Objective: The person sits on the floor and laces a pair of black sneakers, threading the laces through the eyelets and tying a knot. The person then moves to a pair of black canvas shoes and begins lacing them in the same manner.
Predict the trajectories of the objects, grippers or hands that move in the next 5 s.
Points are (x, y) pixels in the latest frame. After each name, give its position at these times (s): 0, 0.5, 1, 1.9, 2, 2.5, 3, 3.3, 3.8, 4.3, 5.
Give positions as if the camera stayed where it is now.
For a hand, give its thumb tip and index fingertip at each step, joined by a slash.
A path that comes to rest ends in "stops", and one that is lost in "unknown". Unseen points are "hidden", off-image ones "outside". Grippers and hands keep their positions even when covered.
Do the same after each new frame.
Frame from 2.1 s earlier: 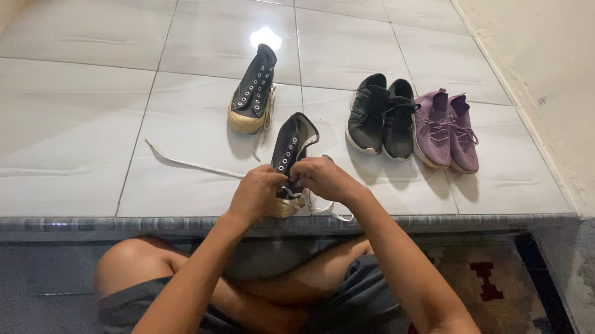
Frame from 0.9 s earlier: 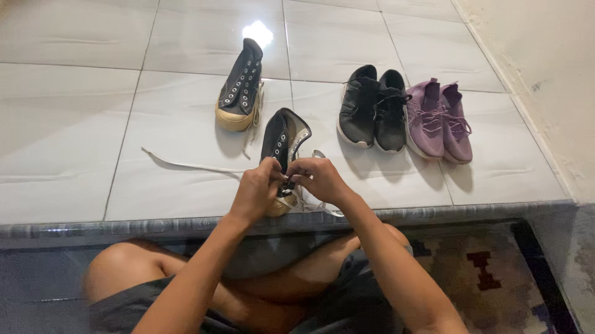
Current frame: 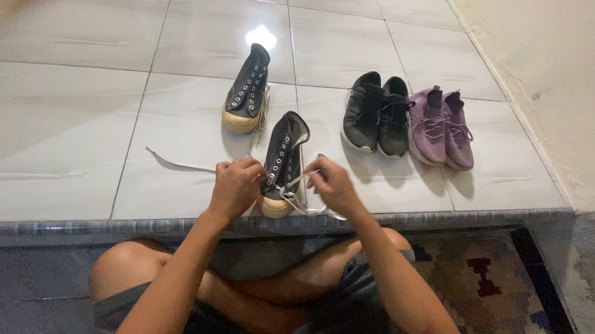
white shoelace: (286, 189) (291, 186) (279, 194) (281, 194) (282, 194) (293, 162) (287, 174) (283, 178) (272, 176) (285, 191) (288, 187)
black canvas high-top shoe with tan toe cap: (284, 164) (284, 164) (284, 164) (284, 164) (284, 164) (279, 163) (276, 166) (276, 155) (272, 170) stops
left hand: (262, 175)/(264, 178) (256, 173)/(253, 170) (186, 154)/(185, 150) (265, 167)/(259, 161) (267, 169)/(258, 162) (277, 196)/(272, 195) (272, 200)/(268, 198) (274, 188)/(262, 182) (254, 151)/(258, 154) (250, 123)/(255, 130) (274, 167)/(276, 161)
right hand: (312, 172)/(308, 172) (474, 98)/(482, 91) (273, 146)/(271, 143) (273, 154)/(270, 154) (275, 151)/(271, 151) outside outside (317, 40)/(315, 47) (282, 180)/(280, 172) (291, 136)/(284, 141) (284, 115)/(275, 115)

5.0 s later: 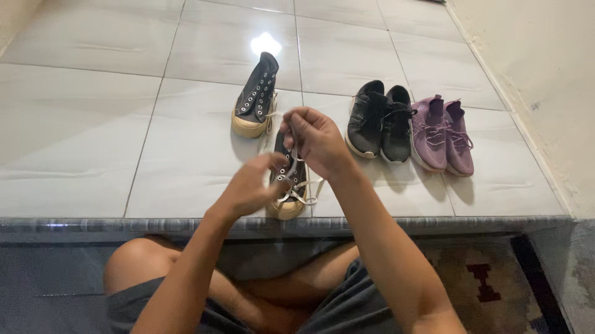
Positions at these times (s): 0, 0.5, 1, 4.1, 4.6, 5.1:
white shoelace: (297, 188) (286, 190) (286, 190) (299, 148) (295, 165) (266, 173)
black canvas high-top shoe with tan toe cap: (289, 172) (289, 172) (289, 172) (287, 158) (286, 160) (283, 165)
left hand: (285, 169)/(285, 163) (266, 132)/(274, 134) (279, 143)/(284, 146) (281, 181)/(281, 176) (279, 167)/(274, 168) (213, 106)/(216, 105)
right hand: (295, 119)/(286, 119) (283, 127)/(276, 122) (278, 128)/(272, 126) outside (325, 163)/(324, 159) (289, 168)/(297, 158)

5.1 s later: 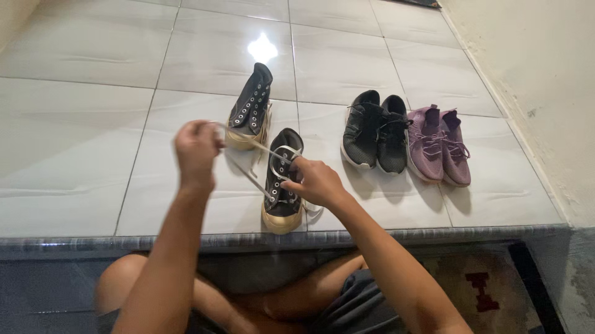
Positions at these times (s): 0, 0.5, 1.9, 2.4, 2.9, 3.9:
white shoelace: (265, 190) (272, 196) (274, 200) (277, 202) stops
left hand: (211, 123)/(214, 122) (141, 156)/(134, 145) (260, 197)/(254, 198) (263, 197)/(258, 198) (264, 198)/(258, 199) (266, 170)/(262, 173)
right hand: (289, 184)/(297, 173) (359, 141)/(362, 130) (288, 202)/(291, 200) (289, 205)/(294, 204) (290, 204)/(295, 206) (296, 174)/(300, 173)

